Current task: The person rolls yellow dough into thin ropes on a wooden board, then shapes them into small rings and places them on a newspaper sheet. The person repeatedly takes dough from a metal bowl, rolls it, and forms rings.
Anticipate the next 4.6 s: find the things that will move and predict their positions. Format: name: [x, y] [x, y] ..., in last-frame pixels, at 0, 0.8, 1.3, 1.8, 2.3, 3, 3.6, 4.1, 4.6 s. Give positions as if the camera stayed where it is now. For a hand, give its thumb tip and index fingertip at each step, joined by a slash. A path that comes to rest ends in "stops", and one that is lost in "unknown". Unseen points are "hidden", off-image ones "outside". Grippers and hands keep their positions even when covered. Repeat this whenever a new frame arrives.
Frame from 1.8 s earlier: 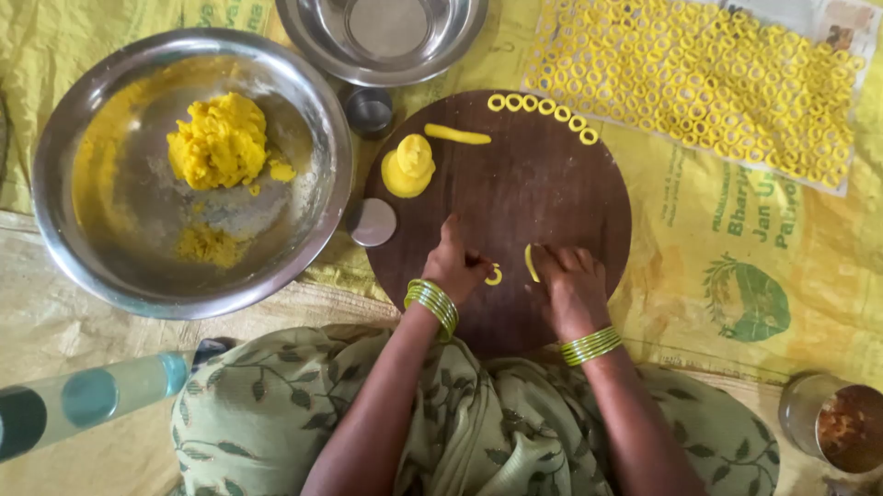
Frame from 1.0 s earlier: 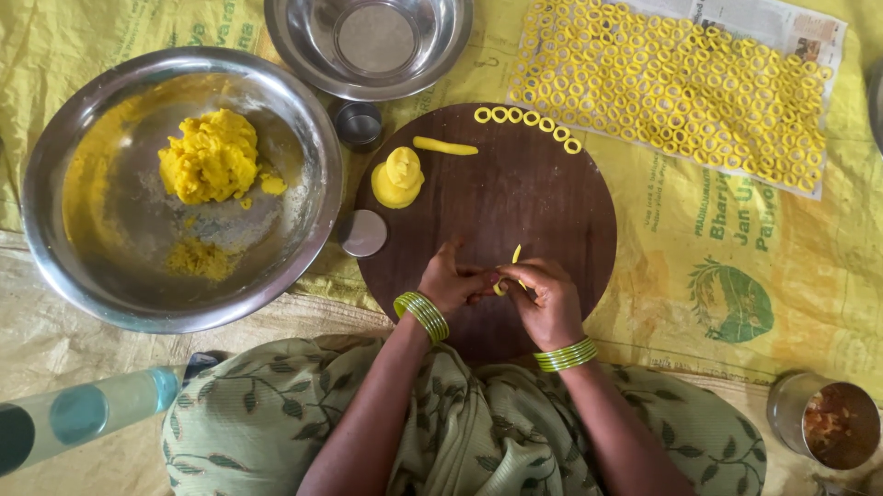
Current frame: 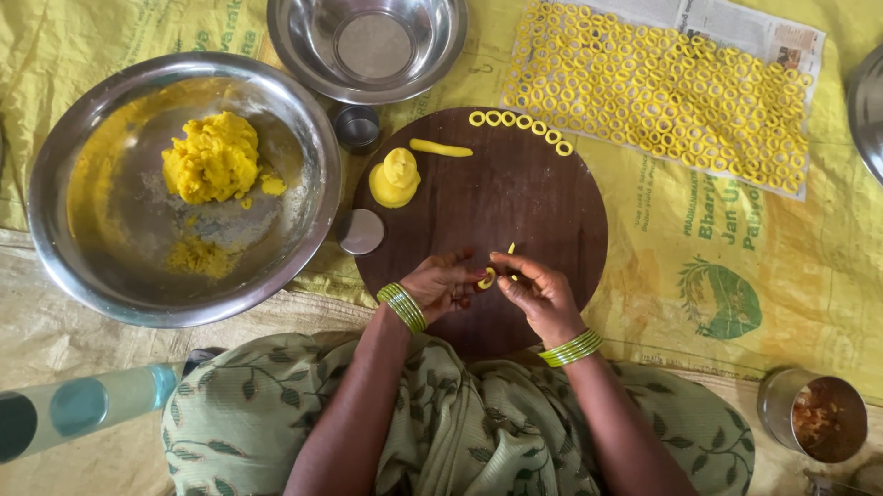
small yellow dough ring: [486, 278] [493, 278] [489, 280] [487, 271] [491, 267] [527, 251] [587, 172] [588, 173] [572, 159]
left hand: [478, 273]/[472, 255] [478, 275]/[458, 248] [490, 278]/[472, 236] [485, 267]/[466, 235] [479, 256]/[464, 229] [513, 270]/[493, 226] [518, 285]/[507, 248] [512, 283]/[504, 252] [495, 255]/[494, 234]
right hand: [501, 284]/[495, 260] [500, 282]/[494, 262] [496, 279]/[498, 258] [504, 277]/[500, 259] [508, 273]/[502, 262] [544, 257]/[546, 246] [603, 176]/[609, 171] [604, 177]/[606, 169] [559, 238]/[561, 229]

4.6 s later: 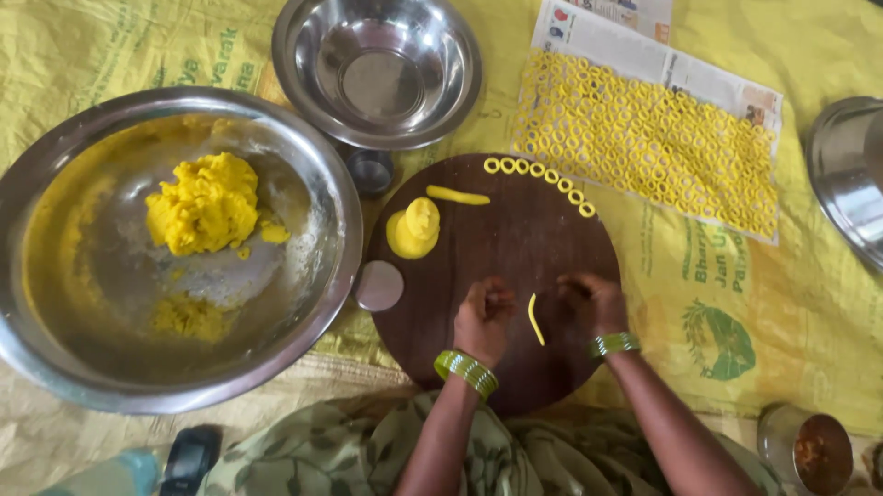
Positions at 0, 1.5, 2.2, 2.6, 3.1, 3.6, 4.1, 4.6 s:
thin yellow dough strip: [533, 318] [531, 333] [534, 337] stops
left hand: [505, 309]/[502, 287] [506, 325]/[509, 317] [510, 322]/[506, 312] [508, 318]/[512, 309] [513, 313]/[518, 308] [519, 322]/[517, 312] [523, 331]/[521, 311] [518, 335]/[517, 321]
right hand: [562, 287]/[563, 277] [538, 334]/[530, 319] [535, 332]/[536, 311] [540, 332]/[536, 318] [537, 334]/[530, 320] [538, 330]/[533, 318] [539, 327]/[537, 309] [534, 327]/[530, 313]

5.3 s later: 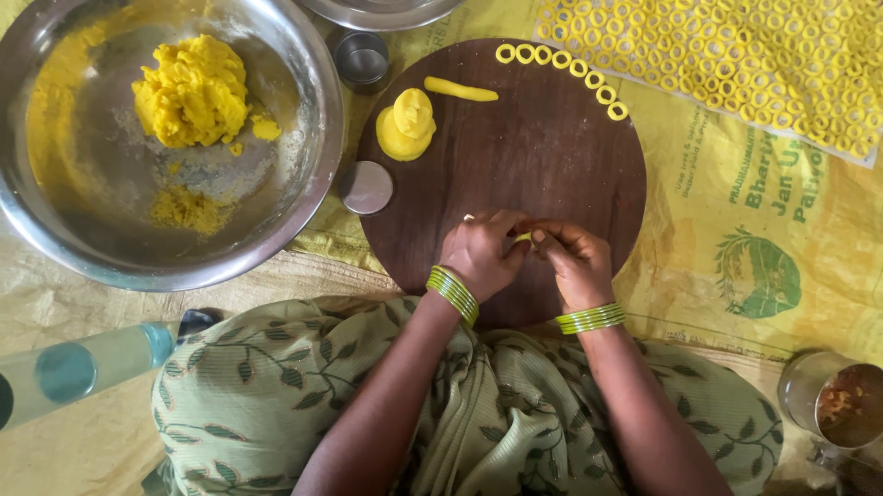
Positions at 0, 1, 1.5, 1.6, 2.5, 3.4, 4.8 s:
thin yellow dough strip: [524, 238] [505, 223] [511, 234] [512, 236] [526, 223] [515, 216] [515, 207]
left hand: [520, 246]/[523, 218] [496, 215]/[495, 204] [515, 223]/[498, 224] [507, 228]/[505, 219] [513, 216]/[513, 202] [504, 202]/[510, 192] [508, 203]/[515, 213]
right hand: [539, 235]/[533, 228] [530, 186]/[525, 165] [444, 129]/[422, 100] [461, 106]/[441, 77] [536, 226]/[535, 212] [528, 222]/[526, 204] [545, 209]/[532, 198]

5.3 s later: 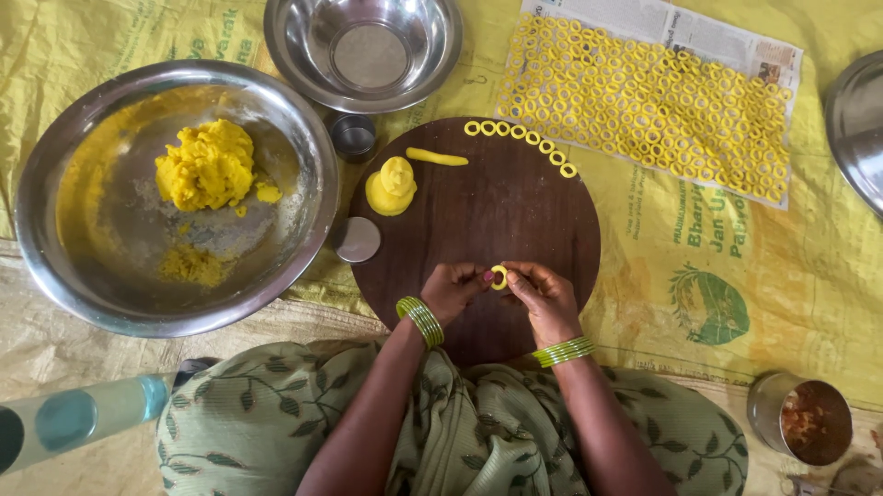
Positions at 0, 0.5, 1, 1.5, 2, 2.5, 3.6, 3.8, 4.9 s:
thin yellow dough strip: [498, 277] [496, 273] [489, 275] [576, 211] [594, 184] stops
thick yellow dough rope: [437, 157] [437, 157] [437, 157] [437, 157] [437, 157] [437, 157] [437, 157] [437, 157] [523, 285]
left hand: [492, 278]/[494, 280] [492, 280]/[494, 273] [497, 273]/[497, 266] [501, 285]/[501, 274] [499, 285]/[503, 271] [499, 283]/[502, 271] [497, 279]/[503, 267] [482, 256]/[485, 252] [511, 297]/[509, 254]
right hand: [512, 277]/[507, 266] [511, 282]/[510, 266] [515, 281]/[512, 268] [591, 218]/[594, 209] [606, 194]/[611, 189] [611, 196]/[617, 184] [618, 207]/[633, 190] [543, 210]/[550, 184] [535, 293]/[532, 279]

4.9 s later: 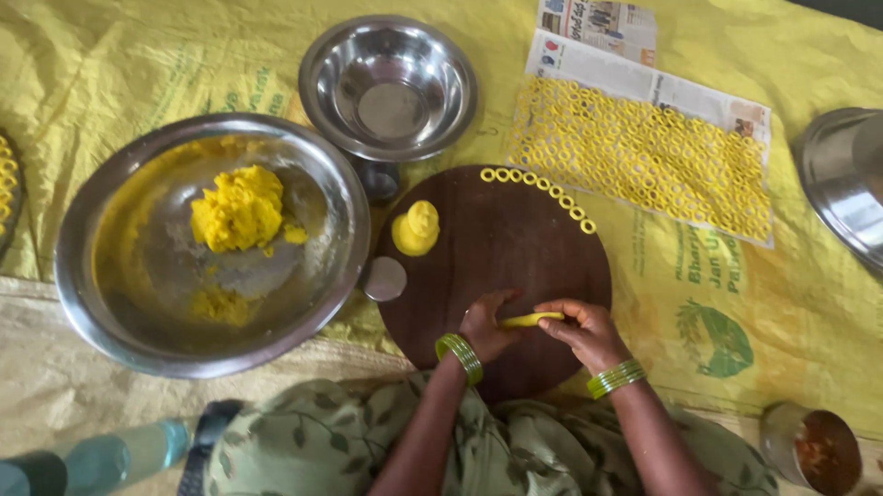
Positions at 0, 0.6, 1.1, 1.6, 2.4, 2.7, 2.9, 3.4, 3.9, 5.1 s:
thick yellow dough rope: [531, 318] [538, 317] [525, 311] [534, 313] [541, 317] [555, 305] [572, 297] [543, 311] [529, 317] [540, 330]
left hand: [523, 329]/[519, 288] [528, 326]/[527, 311] [518, 318]/[515, 306] [513, 316]/[513, 308] [517, 315]/[512, 304] [504, 308]/[500, 300] [468, 283]/[464, 283] [436, 281]/[442, 275] [453, 286]/[446, 286] [429, 287]/[440, 296]
right hand: [545, 325]/[541, 312] [539, 327]/[540, 307] [532, 327]/[530, 302] [530, 325]/[527, 301] [527, 325]/[528, 304] [538, 310]/[541, 294] [558, 303]/[566, 284] [539, 313]/[535, 296] [528, 316]/[530, 314] [540, 352]/[546, 315]

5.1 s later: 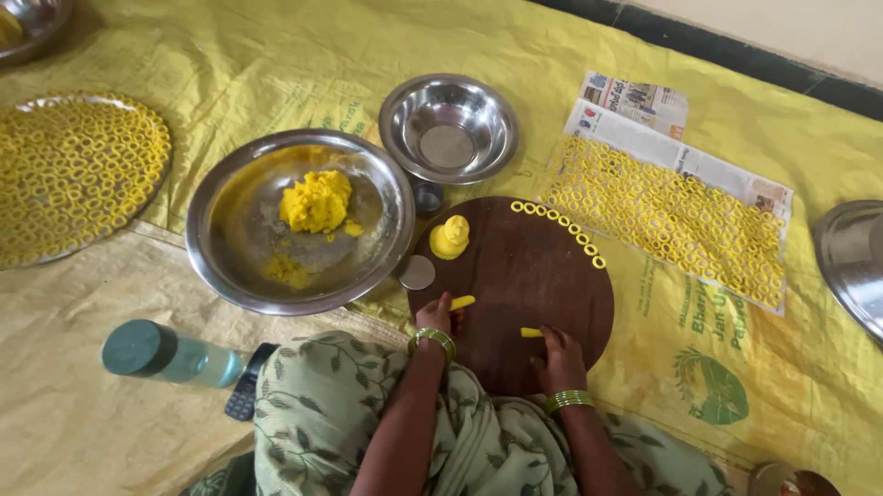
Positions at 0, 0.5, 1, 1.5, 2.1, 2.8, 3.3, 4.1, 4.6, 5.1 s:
short yellow dough piece: [462, 302] [464, 303] [458, 279] [454, 279] stops
left hand: [446, 291]/[455, 302] [450, 297]/[456, 302] [457, 287]/[451, 281] [445, 298]/[449, 289] [451, 295]/[448, 282] [472, 308]/[442, 272] [484, 317]/[476, 274] [332, 253]/[295, 213] [321, 227]/[321, 193] [328, 239]/[329, 205]
right hand: [535, 360]/[542, 327] [530, 376]/[542, 334] [535, 345]/[556, 307] [539, 338]/[558, 307] [537, 341]/[554, 311] [538, 343]/[553, 312] [532, 350]/[548, 318] [529, 389]/[546, 348] [521, 386]/[539, 345] [519, 377]/[537, 338]

